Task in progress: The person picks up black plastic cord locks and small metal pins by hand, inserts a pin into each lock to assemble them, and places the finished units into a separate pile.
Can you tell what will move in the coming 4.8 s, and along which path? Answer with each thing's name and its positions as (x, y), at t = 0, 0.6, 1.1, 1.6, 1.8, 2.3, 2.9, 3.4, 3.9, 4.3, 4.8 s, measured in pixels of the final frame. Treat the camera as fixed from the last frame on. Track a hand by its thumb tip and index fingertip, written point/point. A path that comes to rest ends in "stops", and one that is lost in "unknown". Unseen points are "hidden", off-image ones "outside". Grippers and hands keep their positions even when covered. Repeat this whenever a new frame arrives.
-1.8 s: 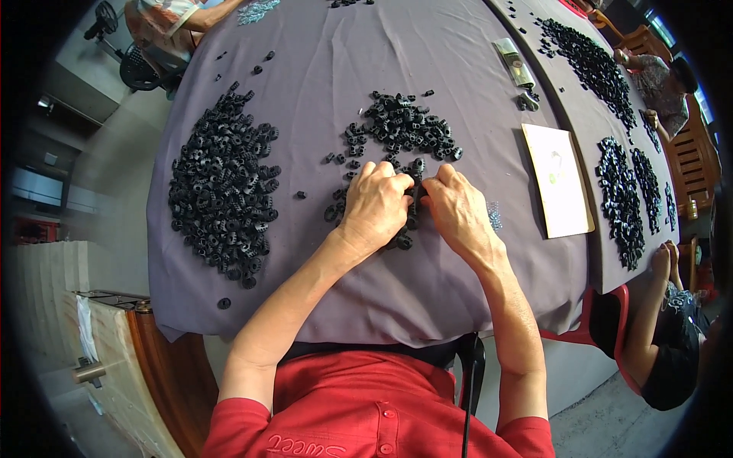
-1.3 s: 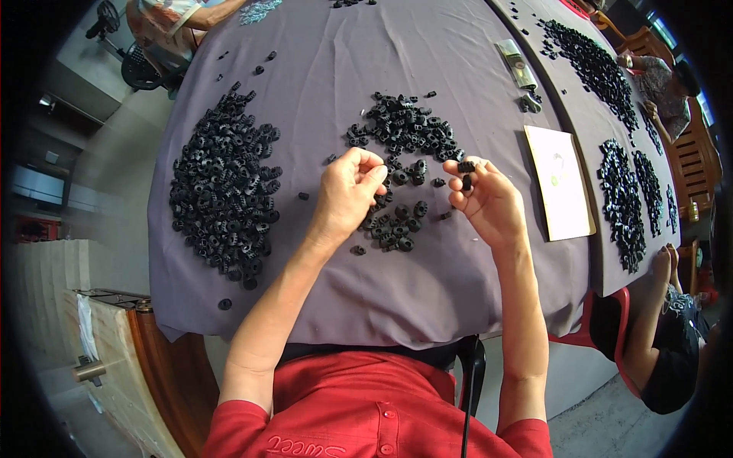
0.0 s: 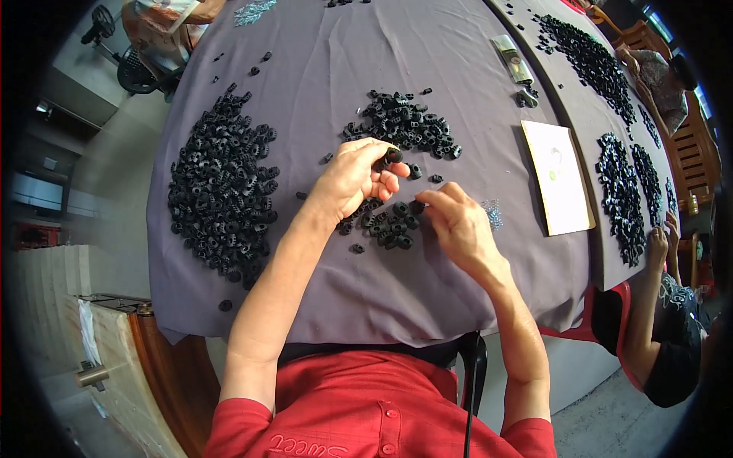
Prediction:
handful of black cord locks: (387, 159) (399, 178) (364, 183) (384, 200) (391, 200) (349, 197) (211, 216) hidden hidden hidden hidden
handful of black cord locks: (424, 207) (462, 217) (488, 168) (464, 159) (473, 189) (417, 220) (264, 211) hidden hidden hidden hidden
handful of black cord locks: hidden hidden hidden hidden hidden hidden hidden hidden (412, 243) (395, 232) (400, 238)
left hand: (384, 145)/(395, 154) (420, 175)/(409, 167) (370, 168)/(377, 170) (403, 203)/(403, 194) (402, 209)/(407, 198) (373, 200)/(365, 196) (215, 212)/(211, 198) (204, 211)/(204, 195) (369, 266)/(372, 260) (375, 236)/(377, 226) (384, 249)/(382, 238)
right hand: (432, 213)/(420, 196) (465, 204)/(452, 206) (470, 155)/(466, 153) (449, 153)/(465, 150) (457, 181)/(461, 182) (413, 223)/(423, 217) (269, 217)/(266, 205) (350, 207)/(344, 187) (410, 250)/(410, 231) (408, 235)/(395, 224) (410, 246)/(409, 237)

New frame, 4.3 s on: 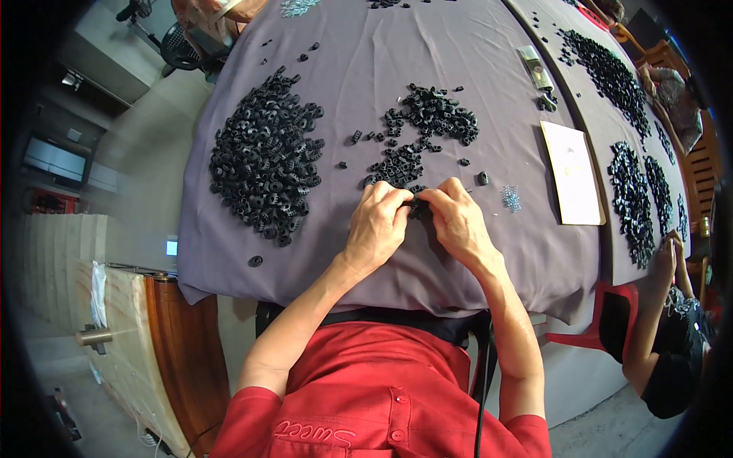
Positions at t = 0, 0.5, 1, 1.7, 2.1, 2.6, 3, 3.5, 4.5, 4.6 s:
pile of small black plastic parts: (436, 118) (436, 118) (436, 118) (436, 118) (436, 118) (420, 122) (414, 151) (416, 163) (407, 171) (407, 172)
handful of black cord locks: (407, 204) (410, 212) (417, 221) hidden hidden hidden hidden hidden hidden hidden
handful of black cord locks: (424, 205) (428, 211) (438, 221) (368, 141) (316, 168) hidden hidden hidden hidden hidden
left hand: (406, 207)/(409, 198) (412, 221)/(412, 209) (410, 225)/(422, 216) (294, 220)/(283, 203) (320, 224)/(318, 206) (345, 197)/(349, 178) (386, 161)/(383, 140) (394, 117)/(395, 104) (378, 194)/(384, 164) (375, 191)/(381, 164)
right hand: (435, 208)/(425, 197) (436, 220)/(436, 211) (442, 229)/(445, 219) (375, 142)/(364, 134) (315, 177)/(311, 161) (418, 103)/(422, 90) (403, 132)/(406, 115) (455, 96)/(453, 85) (387, 217)/(390, 174) (385, 220)/(387, 176)

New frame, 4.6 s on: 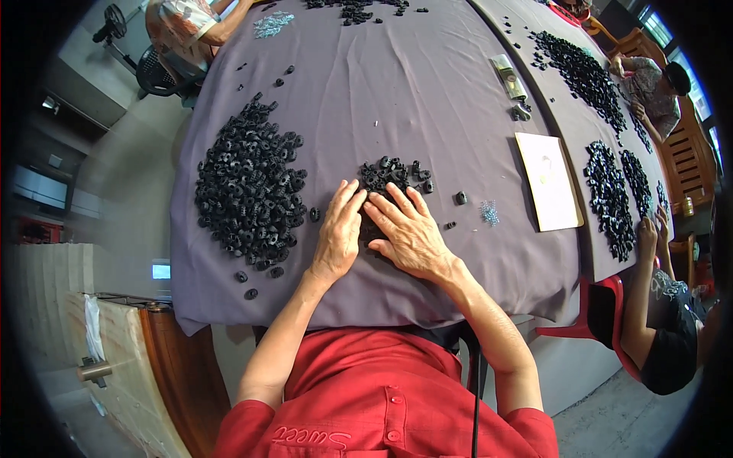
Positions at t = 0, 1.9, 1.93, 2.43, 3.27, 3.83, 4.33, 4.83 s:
black plastic cord lock: (460, 198) (442, 187) (442, 187) (419, 171) (293, 190) hidden hidden hidden
handful of black cord locks: hidden hidden hidden hidden hidden hidden (418, 160) (394, 160)
left hand: (360, 217)/(364, 191) (368, 221)/(372, 205) (369, 220)/(373, 204) (369, 219)/(372, 204) (367, 224)/(360, 195) (363, 217)/(364, 199) (360, 215)/(360, 202) (360, 214)/(359, 204)
right hand: (371, 244)/(371, 202) (438, 189)/(440, 179) (440, 187)/(442, 177) (423, 175)/(416, 163) (303, 199)/(302, 186) (379, 183)/(371, 172) (411, 158)/(410, 154) (387, 166)/(399, 155)

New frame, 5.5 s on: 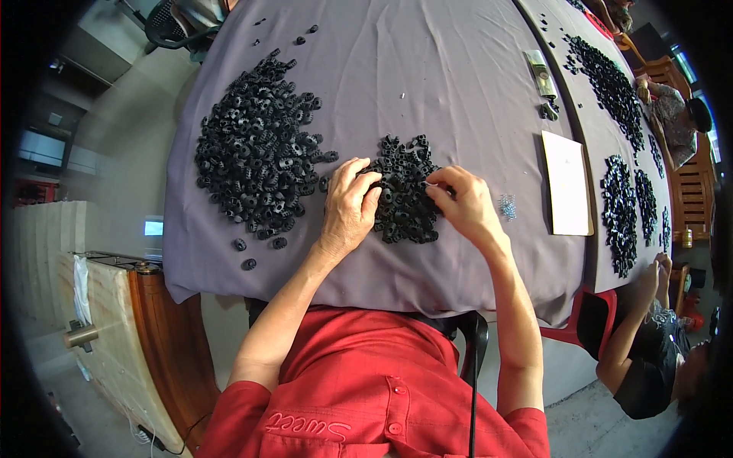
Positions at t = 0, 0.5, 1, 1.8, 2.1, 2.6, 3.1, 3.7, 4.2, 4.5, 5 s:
handful of black cord locks: (444, 189) (442, 188) (472, 211) (428, 175) (424, 176) (464, 224) (439, 202) (422, 211) (418, 206) (431, 202) (415, 206)
handful of black cord locks: hidden hidden (373, 169) (377, 195) (379, 192) (343, 192) (379, 215) (355, 220) (347, 216) (335, 200) (361, 186)
left hand: (376, 189)/(376, 175) (397, 191)/(398, 171) (383, 171)/(376, 161) (380, 195)/(388, 192) (384, 199)/(390, 190) (353, 189)/(349, 185) (392, 216)/(388, 204) (375, 222)/(372, 215) (347, 212)/(354, 203) (347, 187)/(342, 191) (379, 186)/(365, 178)
right hand: (431, 189)/(432, 179) (442, 180)/(441, 185) (471, 186)/(463, 188) (420, 171)/(428, 165) (418, 174)/(424, 166) (461, 218)/(460, 206) (436, 201)/(436, 192) (415, 214)/(416, 200) (413, 208)/(419, 199) (417, 197)/(421, 194) (412, 209)/(408, 193)

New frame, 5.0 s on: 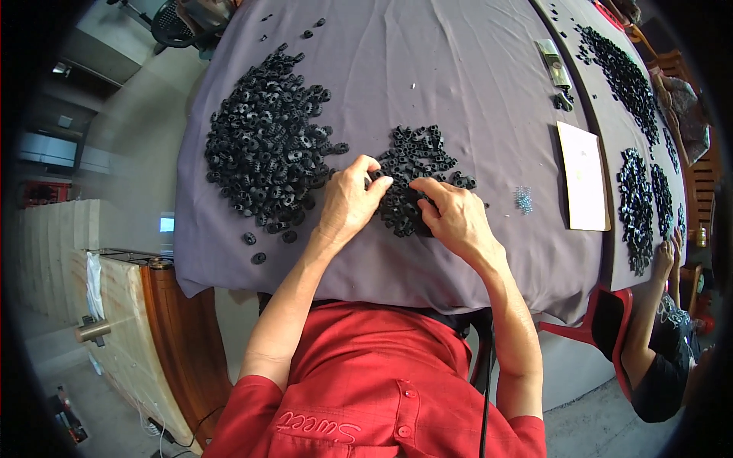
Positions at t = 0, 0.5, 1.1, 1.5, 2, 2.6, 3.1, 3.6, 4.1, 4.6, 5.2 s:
handful of black cord locks: (426, 198) (471, 209) (466, 190) (473, 191) (421, 201) (257, 148) hidden hidden hidden hidden hidden
handful of black cord locks: (371, 179) (328, 195) (364, 199) (365, 193) (313, 175) hidden hidden hidden hidden hidden hidden
handful of black cord locks: hidden hidden hidden hidden hidden hidden hidden hidden (410, 208) (399, 210) (422, 221)
handful of black cord locks: hidden hidden hidden hidden hidden hidden hidden hidden (433, 180) (465, 193) (479, 194)
left hand: (389, 178)/(375, 170) (322, 175)/(342, 180) (374, 199)/(367, 191) (373, 195)/(365, 183) (303, 172)/(302, 162) (251, 145)/(252, 138) (304, 163)/(307, 156) (388, 209)/(391, 202) (409, 217)/(415, 204) (405, 213)/(405, 202) (429, 229)/(430, 214)
right hand: (423, 201)/(419, 185) (474, 188)/(455, 180) (468, 192)/(463, 176) (465, 190)/(474, 184) (414, 194)/(416, 184) (258, 154)/(250, 135) (439, 187)/(433, 178) (435, 190)/(430, 176) (432, 187)/(434, 170) (469, 192)/(464, 181) (476, 184)/(477, 191)

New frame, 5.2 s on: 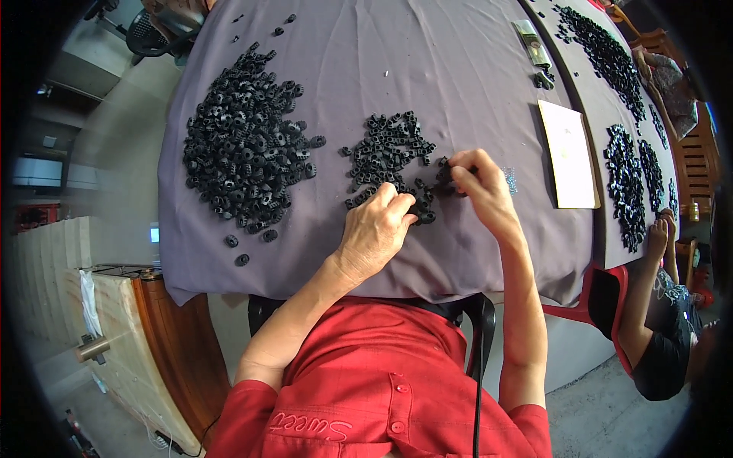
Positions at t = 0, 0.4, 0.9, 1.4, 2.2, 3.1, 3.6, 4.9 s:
pile of small black plastic parts: (389, 158) (389, 158) (389, 158) (389, 158) (389, 158) (389, 158) (384, 179) (403, 190)
handful of black cord locks: (403, 210) (400, 205) (381, 208) (413, 197) (368, 178) hidden hidden hidden
handful of black cord locks: (460, 177) (488, 200) (451, 191) (458, 175) (433, 222) hidden hidden hidden
left hand: (411, 218)/(410, 202) (409, 212)/(404, 202) (396, 205)/(402, 192) (422, 202)/(419, 191) (380, 180)/(372, 172) (246, 164)/(244, 156) (349, 161)/(355, 146) (369, 189)/(370, 161)
right hand: (457, 168)/(458, 175) (483, 182)/(477, 180) (448, 192)/(450, 184) (452, 166)/(461, 159) (433, 231)/(438, 220) (375, 118)/(371, 111) (374, 145)/(368, 123) (423, 180)/(423, 150)

